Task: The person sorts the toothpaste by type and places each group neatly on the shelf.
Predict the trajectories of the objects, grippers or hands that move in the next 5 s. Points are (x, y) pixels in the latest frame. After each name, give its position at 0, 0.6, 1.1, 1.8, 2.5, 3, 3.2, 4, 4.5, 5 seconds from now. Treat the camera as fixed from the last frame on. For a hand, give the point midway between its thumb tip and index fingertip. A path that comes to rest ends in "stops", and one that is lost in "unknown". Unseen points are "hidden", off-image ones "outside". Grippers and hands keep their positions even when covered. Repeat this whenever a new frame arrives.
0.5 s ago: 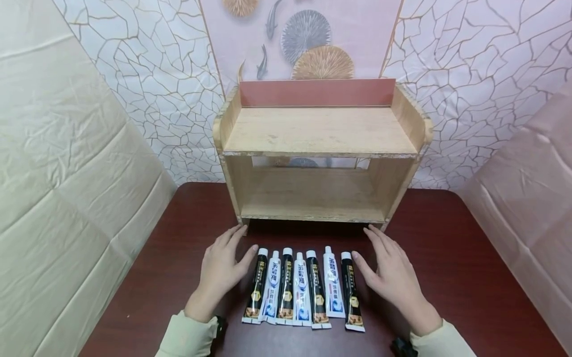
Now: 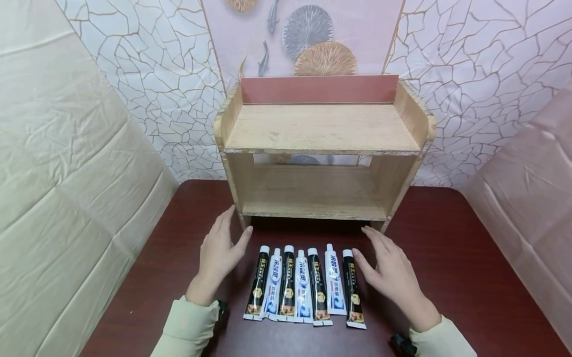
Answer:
left hand: (249, 216) (246, 204) (245, 196) (244, 189) (246, 186) (247, 185) (248, 185) (248, 187) (243, 186) (242, 186)
right hand: (363, 238) (358, 243) (355, 249) (354, 261) (356, 271) (354, 274) (354, 275) (357, 273) (357, 270) (356, 266)

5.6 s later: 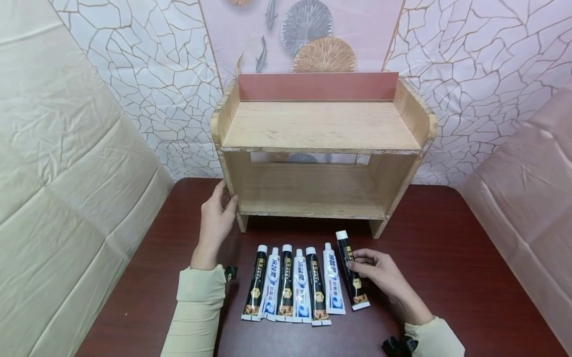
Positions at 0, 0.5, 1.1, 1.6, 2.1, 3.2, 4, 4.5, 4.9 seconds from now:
black toothpaste tube: (351, 271) (348, 267) (347, 264) (347, 260) (348, 254) (346, 246) (343, 235) (344, 230) (345, 226)
right hand: (353, 258) (351, 256) (349, 255) (350, 250) (351, 245) (349, 237) (347, 227) (348, 223) (349, 218)

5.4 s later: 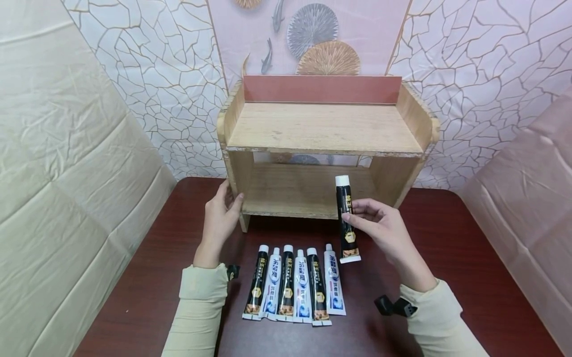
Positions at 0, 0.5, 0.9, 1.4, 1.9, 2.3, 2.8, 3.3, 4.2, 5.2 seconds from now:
black toothpaste tube: (347, 219) (347, 211) (348, 204) (350, 197) (353, 187) (354, 178) (358, 164) (364, 140) (367, 124) (363, 128)
right hand: (351, 211) (353, 204) (353, 197) (355, 191) (357, 182) (359, 173) (363, 159) (368, 135) (371, 113) (370, 126)

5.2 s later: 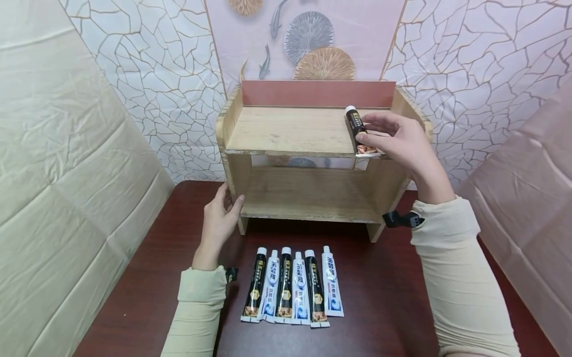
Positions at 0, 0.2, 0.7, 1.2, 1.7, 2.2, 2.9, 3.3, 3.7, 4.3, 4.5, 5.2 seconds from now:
black toothpaste tube: (358, 131) (359, 131) (355, 127) (354, 125) (359, 125) (360, 125) (372, 125) stops
right hand: (365, 129) (363, 130) (360, 128) (358, 128) (364, 127) (364, 128) (373, 127) (375, 128) (378, 131) (380, 136) (381, 139) (389, 156)

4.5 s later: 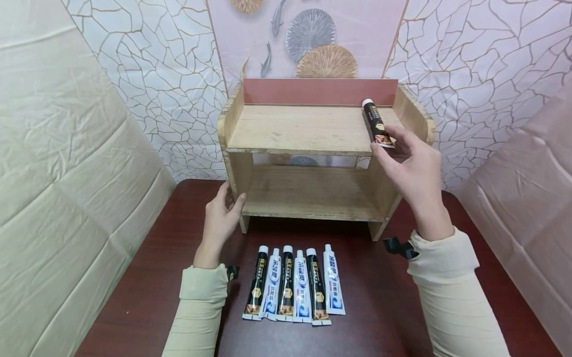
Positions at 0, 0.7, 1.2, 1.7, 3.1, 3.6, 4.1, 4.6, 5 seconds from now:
right hand: (383, 137) (391, 154) (387, 173) (369, 186) (334, 234) (335, 240) (337, 244) unknown

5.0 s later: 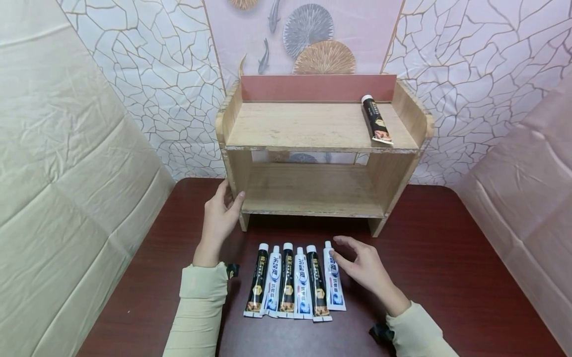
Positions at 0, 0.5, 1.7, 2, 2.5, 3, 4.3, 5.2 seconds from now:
white and blue toothpaste tube: (333, 277) (333, 277) (333, 277) (333, 277) (334, 275) (333, 275) (337, 273) (335, 261)
right hand: (337, 245) (336, 249) (337, 265) (337, 267) (336, 270) (337, 272) (340, 269) (340, 258)

